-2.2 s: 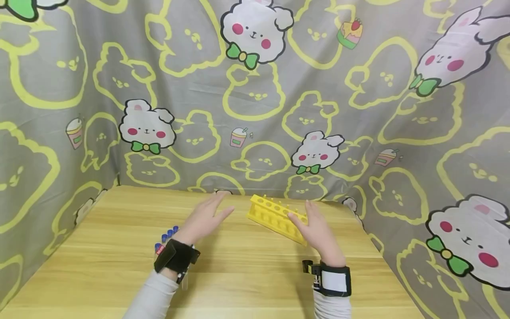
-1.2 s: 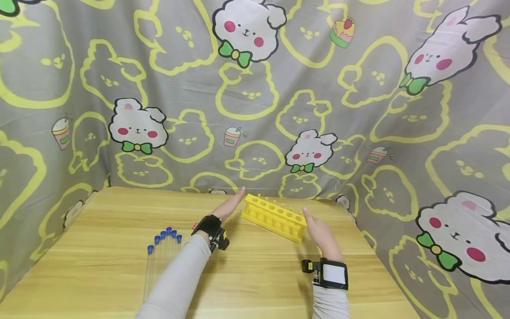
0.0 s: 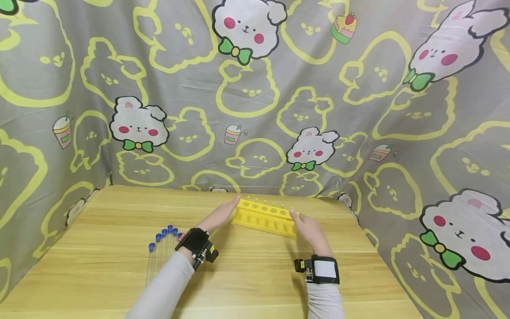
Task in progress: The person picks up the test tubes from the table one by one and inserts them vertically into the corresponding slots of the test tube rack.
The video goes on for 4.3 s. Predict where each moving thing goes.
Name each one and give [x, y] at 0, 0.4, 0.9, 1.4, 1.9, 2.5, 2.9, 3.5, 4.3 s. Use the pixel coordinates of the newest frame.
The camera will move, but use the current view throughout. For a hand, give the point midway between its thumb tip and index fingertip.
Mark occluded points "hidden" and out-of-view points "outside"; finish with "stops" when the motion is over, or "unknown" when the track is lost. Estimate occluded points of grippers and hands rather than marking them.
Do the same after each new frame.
yellow test tube rack: [265, 217] [259, 219] [248, 220] [244, 219] stops
left hand: [244, 197] [241, 204] [228, 206] [222, 206] [214, 205] [173, 205] [154, 232] [150, 258] [152, 260]
right hand: [301, 213] [293, 216] [281, 217] [277, 214] stops

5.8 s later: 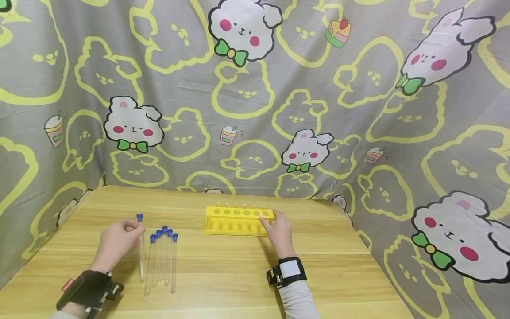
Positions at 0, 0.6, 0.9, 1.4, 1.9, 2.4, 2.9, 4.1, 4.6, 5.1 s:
clear test tube with blue cap: [141, 248] [145, 235] [158, 223] [187, 210] [214, 204] [238, 199] [252, 198] [266, 209] stops
left hand: [145, 229] [149, 217] [161, 205] [194, 192] [222, 186] [245, 182] [260, 180] [275, 196] [273, 202] [273, 203]

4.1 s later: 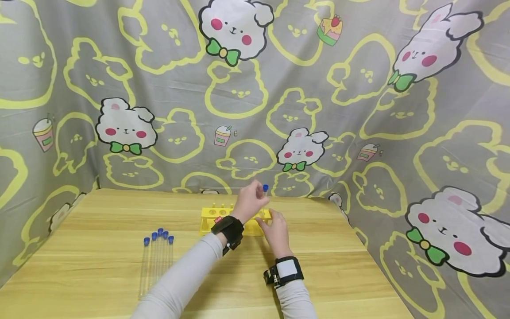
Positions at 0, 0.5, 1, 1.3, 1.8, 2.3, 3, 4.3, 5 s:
left hand: [270, 196] [268, 202] [268, 202] [268, 202] [265, 200] [251, 199] [198, 202] [145, 247] [147, 254]

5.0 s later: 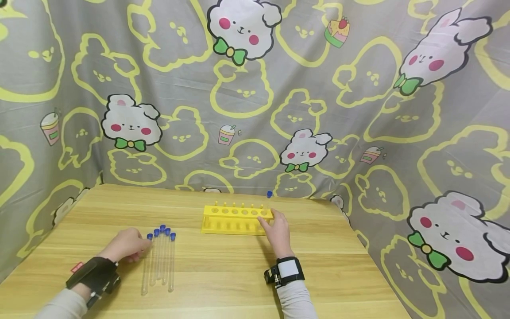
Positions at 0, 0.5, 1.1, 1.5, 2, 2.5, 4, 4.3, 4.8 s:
clear test tube with blue cap: [147, 265] [145, 265] [142, 254] [142, 241] [145, 231] [167, 217] [247, 198] [252, 198] [256, 201]
left hand: [150, 250] [151, 249] [149, 237] [148, 224] [150, 214] [172, 200] [254, 183] [261, 182] [264, 184]

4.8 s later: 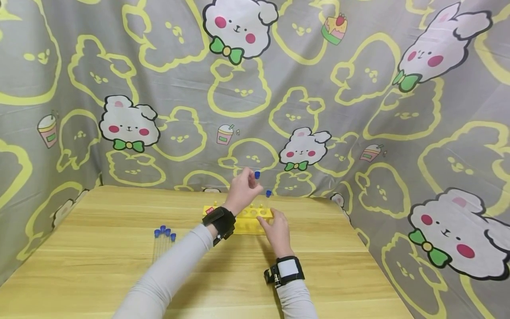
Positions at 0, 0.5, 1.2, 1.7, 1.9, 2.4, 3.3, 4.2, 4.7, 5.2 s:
clear test tube with blue cap: [254, 200] [255, 206] [254, 211] stops
left hand: [262, 184] [262, 192] [261, 201] [261, 200] [261, 200] [261, 201] [224, 191] [165, 211] [155, 235] [156, 243]

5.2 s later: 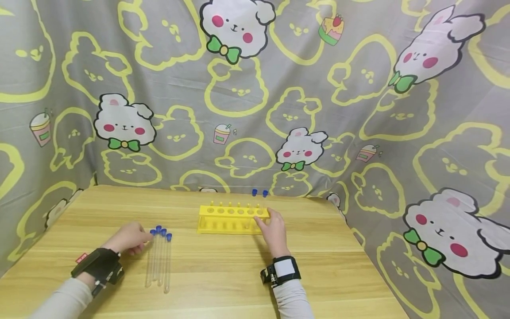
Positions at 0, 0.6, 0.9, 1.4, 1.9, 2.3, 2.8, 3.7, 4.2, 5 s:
clear test tube with blue cap: [150, 259] [149, 259] [146, 259] [142, 253] [140, 239] [143, 227] [166, 207] [224, 192] [239, 198] [242, 208]
left hand: [152, 243] [152, 244] [153, 244] [152, 236] [147, 221] [149, 208] [172, 188] [231, 174] [246, 180] [249, 193]

